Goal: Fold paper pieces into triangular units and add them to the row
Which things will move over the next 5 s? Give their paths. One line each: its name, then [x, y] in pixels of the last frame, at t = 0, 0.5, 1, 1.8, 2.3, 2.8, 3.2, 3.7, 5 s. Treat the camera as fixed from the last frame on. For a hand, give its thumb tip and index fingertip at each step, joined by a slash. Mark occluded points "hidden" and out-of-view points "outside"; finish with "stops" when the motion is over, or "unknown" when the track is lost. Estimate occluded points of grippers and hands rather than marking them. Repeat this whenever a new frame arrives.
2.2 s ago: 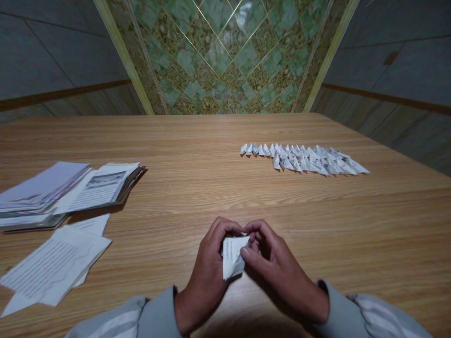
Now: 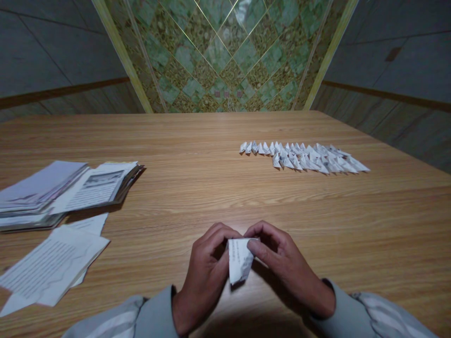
small folded printed paper: [240, 260] [245, 254] [247, 254] [250, 244] [252, 237] [252, 237] [251, 241] [253, 241] [258, 243]
left hand: [241, 243]/[243, 251] [243, 237]/[242, 241] [239, 238]/[244, 242] [233, 230]/[236, 233] [250, 250]/[239, 244] [247, 247]/[244, 247] [247, 247]/[251, 251] stops
right hand: [246, 242]/[245, 245] [251, 233]/[252, 244] [253, 233]/[255, 246] [255, 230]/[258, 242] [258, 225]/[259, 234] [261, 230]/[252, 235] [252, 240]/[246, 249] [254, 237]/[249, 240] [250, 236]/[251, 235]

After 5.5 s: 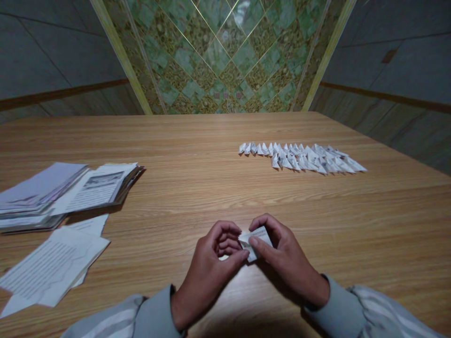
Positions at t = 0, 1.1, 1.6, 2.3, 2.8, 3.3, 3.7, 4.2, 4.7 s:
small folded printed paper: [254, 242] [249, 249] [248, 248] [246, 252] [242, 244] [241, 238] [251, 240] [242, 227] [244, 232]
left hand: [248, 248]/[240, 236] [243, 247]/[238, 243] [245, 246]/[237, 240] [239, 237]/[229, 229] [240, 235]/[234, 243] [237, 231]/[232, 237] [248, 241]/[242, 243] [242, 235]/[241, 229] [246, 240]/[241, 241]
right hand: [249, 239]/[250, 234] [248, 246]/[245, 245] [246, 246]/[243, 242] [248, 237]/[248, 246] [246, 239]/[249, 246] unknown

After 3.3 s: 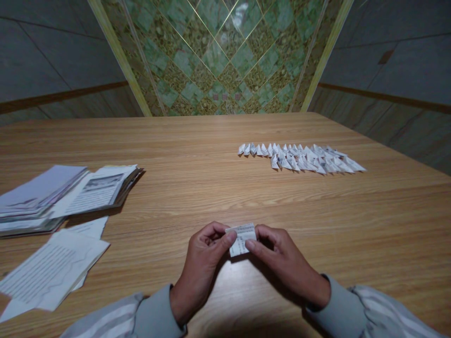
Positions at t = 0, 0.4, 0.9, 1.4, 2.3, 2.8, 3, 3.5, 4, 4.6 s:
small folded printed paper: [242, 239] [251, 241] [242, 228] [244, 233] [245, 261] [249, 258] [250, 250] [245, 242] [251, 248] [253, 248]
left hand: [237, 232]/[232, 238] [249, 242]/[243, 244] [243, 236]/[241, 230] [246, 241]/[241, 242] [246, 243]/[242, 247] [247, 247]/[248, 260] [243, 241]/[242, 253] [240, 236]/[242, 246] [245, 241]/[247, 253] [243, 237]/[242, 247]

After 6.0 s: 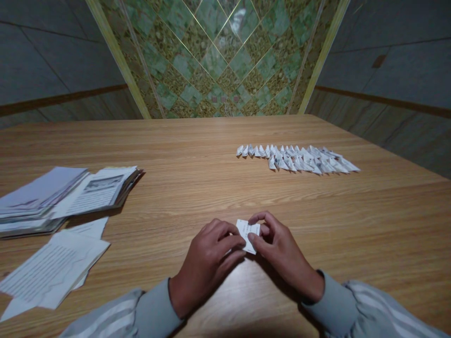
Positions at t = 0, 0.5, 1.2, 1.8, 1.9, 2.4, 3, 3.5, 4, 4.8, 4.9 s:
small folded printed paper: [247, 235] [246, 243] [244, 243] [244, 244] [244, 243] [246, 244] [244, 242] [244, 244] [245, 250] [245, 239] [246, 241]
left hand: [244, 249]/[246, 248] [239, 248]/[241, 252] [236, 246]/[236, 249] [232, 239]/[230, 244] [231, 240]/[230, 243] [241, 247]/[243, 244] [239, 258]/[247, 246] [231, 259]/[243, 246] [244, 246]/[251, 244] [244, 242]/[241, 242] [247, 251]/[241, 246]
right hand: [248, 233]/[248, 226] [255, 243]/[247, 242] [245, 244]/[245, 245] [245, 235]/[250, 239] [246, 234]/[248, 235] [250, 236]/[253, 231] [248, 245]/[246, 247] [257, 248]/[253, 249] [256, 244]/[254, 250] [251, 237]/[252, 243] [249, 239]/[251, 245]

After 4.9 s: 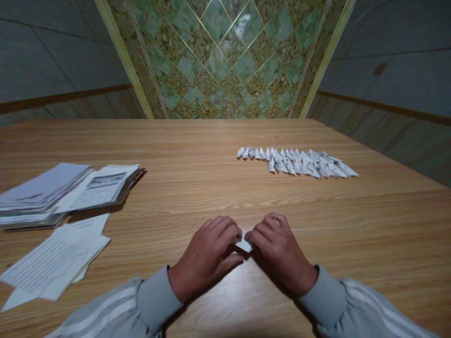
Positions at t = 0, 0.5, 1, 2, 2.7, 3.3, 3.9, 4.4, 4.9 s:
small folded printed paper: [244, 241] [242, 242] [243, 241] [243, 240] [243, 244] [241, 247] [248, 223] [241, 238] [239, 233]
left hand: [244, 251]/[238, 246] [236, 247]/[235, 252] [234, 242]/[230, 246] [243, 253]/[241, 246] [243, 245]/[243, 248] [237, 239]/[242, 245] [233, 231]/[237, 230] [244, 236]/[237, 236] [241, 233]/[237, 229]
right hand: [247, 239]/[249, 245] [245, 250]/[250, 252] [249, 242]/[247, 239] [247, 244]/[247, 245] [242, 244]/[249, 249] [245, 244]/[246, 253] [253, 227]/[253, 237] [243, 239]/[240, 240] [240, 241]/[240, 239]

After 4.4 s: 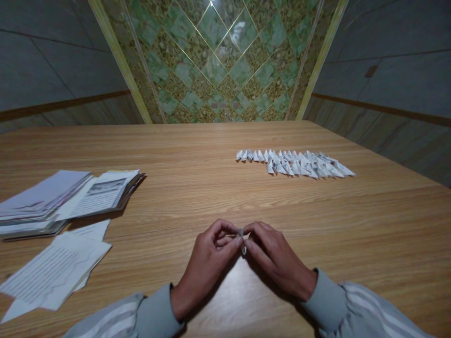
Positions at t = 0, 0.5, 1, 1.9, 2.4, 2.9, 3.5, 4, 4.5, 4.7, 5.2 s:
small folded printed paper: [242, 240] [240, 236] [241, 240] [243, 239] [238, 239] [242, 241] [247, 245] [247, 246] [253, 248] [245, 236] [244, 247]
left hand: [245, 238]/[238, 238] [243, 235]/[238, 232] [245, 237]/[241, 232] [240, 239]/[244, 236] [242, 243]/[237, 227] [247, 247]/[245, 237] [251, 251]/[249, 256] [249, 252]/[251, 260] [252, 255]/[247, 268] [248, 245]/[243, 256] [246, 241]/[246, 246]
right hand: [245, 241]/[241, 242] [242, 243]/[241, 241] [241, 244]/[241, 240] [250, 235]/[242, 238] [248, 241]/[245, 236] [244, 241]/[248, 244] [247, 235]/[251, 247] [246, 237]/[251, 249] [244, 239]/[249, 250] [246, 237]/[249, 240] [242, 243]/[247, 252]

